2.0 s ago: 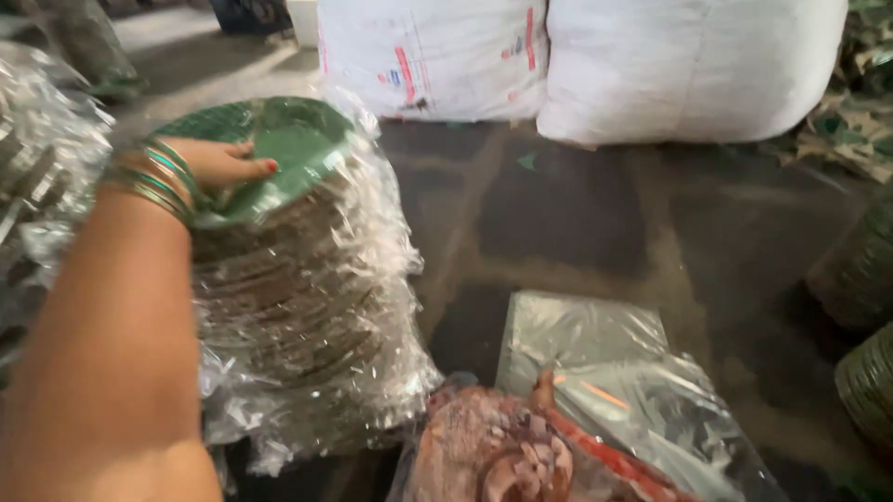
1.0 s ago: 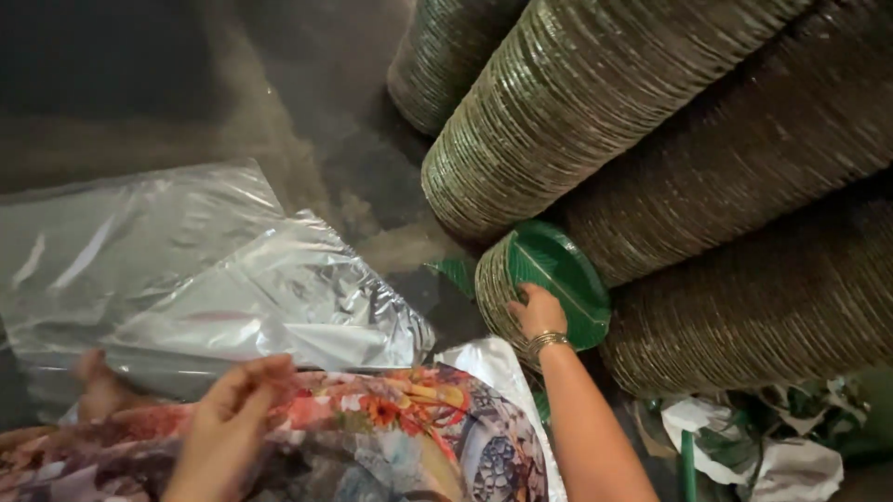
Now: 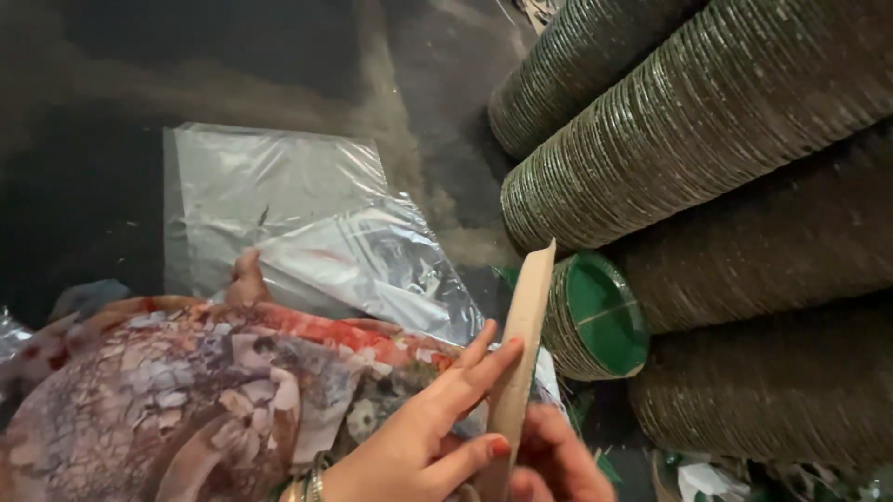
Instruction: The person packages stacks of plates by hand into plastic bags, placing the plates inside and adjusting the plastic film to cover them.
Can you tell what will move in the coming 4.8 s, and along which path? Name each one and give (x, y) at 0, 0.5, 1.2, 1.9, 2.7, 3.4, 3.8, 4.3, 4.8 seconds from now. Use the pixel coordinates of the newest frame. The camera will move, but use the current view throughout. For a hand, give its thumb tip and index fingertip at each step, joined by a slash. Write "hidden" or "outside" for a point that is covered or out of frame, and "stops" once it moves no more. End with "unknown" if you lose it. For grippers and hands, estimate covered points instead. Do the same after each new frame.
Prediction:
green leaf-pattern plate: (519, 365) (517, 379) (527, 373) (525, 379) (541, 408) (404, 296) (402, 312) (414, 330) (427, 343)
green leaf-pattern plate: hidden hidden hidden (552, 385) (566, 420) (620, 467) (595, 471) stops
left hand: (499, 441)/(513, 336) (514, 472)/(514, 349) outside/(520, 355) outside/(519, 357) (488, 465)/(508, 367) (331, 301)/(324, 244) (336, 302)/(327, 255) (347, 318)/(343, 270) (356, 345)/(369, 282)
right hand: (522, 481)/(528, 420) (541, 455)/(547, 412) (541, 460)/(547, 421) (522, 459)/(534, 411) (517, 489)/(547, 460) (593, 445)/(589, 427) (568, 346)/(579, 330) (576, 332)/(590, 321) (596, 334)/(607, 323)

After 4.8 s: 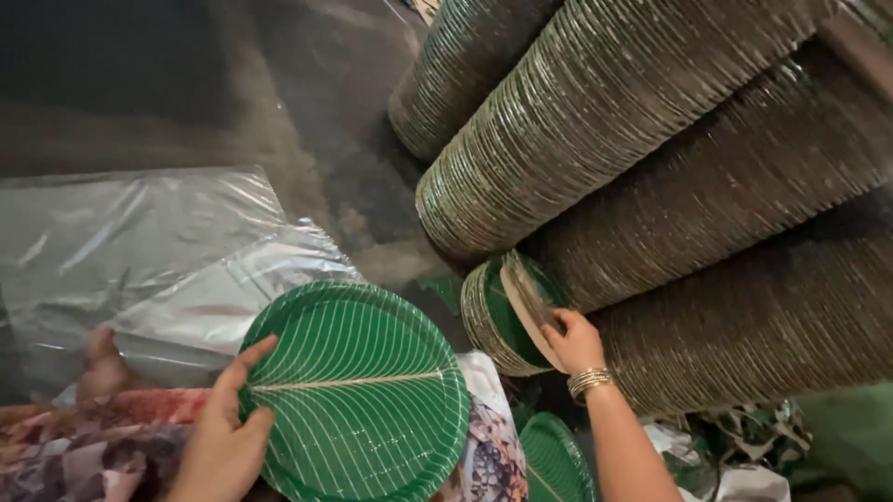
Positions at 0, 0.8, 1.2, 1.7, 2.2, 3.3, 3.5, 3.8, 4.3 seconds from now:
green leaf-pattern plate: (354, 390) (373, 400) (345, 402) (439, 470) (440, 486) hidden hidden hidden hidden
small stack of green plates: (537, 307) (480, 341) (417, 403) (497, 474) (510, 491) (382, 451) (132, 500) outside outside
left hand: (270, 415)/(273, 338) (290, 422)/(303, 350) outside/(329, 418) outside/(410, 485) outside/(396, 489) outside/(226, 484) outside outside (305, 285)/(309, 264)
right hand: (545, 325)/(555, 310) (527, 415)/(541, 381) outside/(422, 494) outside outside (446, 501)/(488, 484) (476, 433)/(495, 404) (461, 399)/(468, 360) (321, 352)/(332, 340)

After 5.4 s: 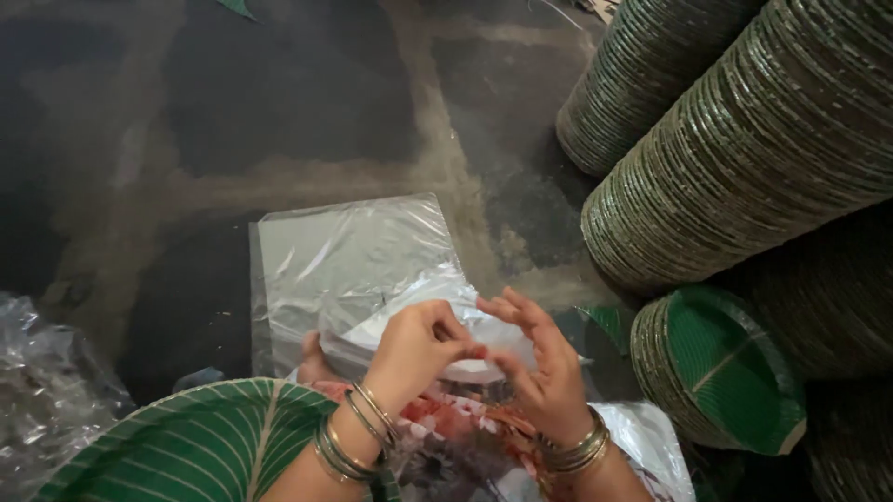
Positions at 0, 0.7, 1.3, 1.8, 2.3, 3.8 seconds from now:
clear plastic bag: (440, 335) (447, 332) (465, 396) (459, 382) (468, 406) (602, 384)
left hand: (471, 346)/(460, 346) (414, 266)/(403, 275) (458, 315)/(461, 317) (440, 305)/(415, 308) (458, 331)/(441, 324) (360, 281)/(372, 251)
right hand: (495, 344)/(504, 297) (465, 388)/(457, 378) (480, 358)/(479, 344) (453, 370)/(449, 353) (495, 341)/(502, 311) (662, 338)/(669, 272)

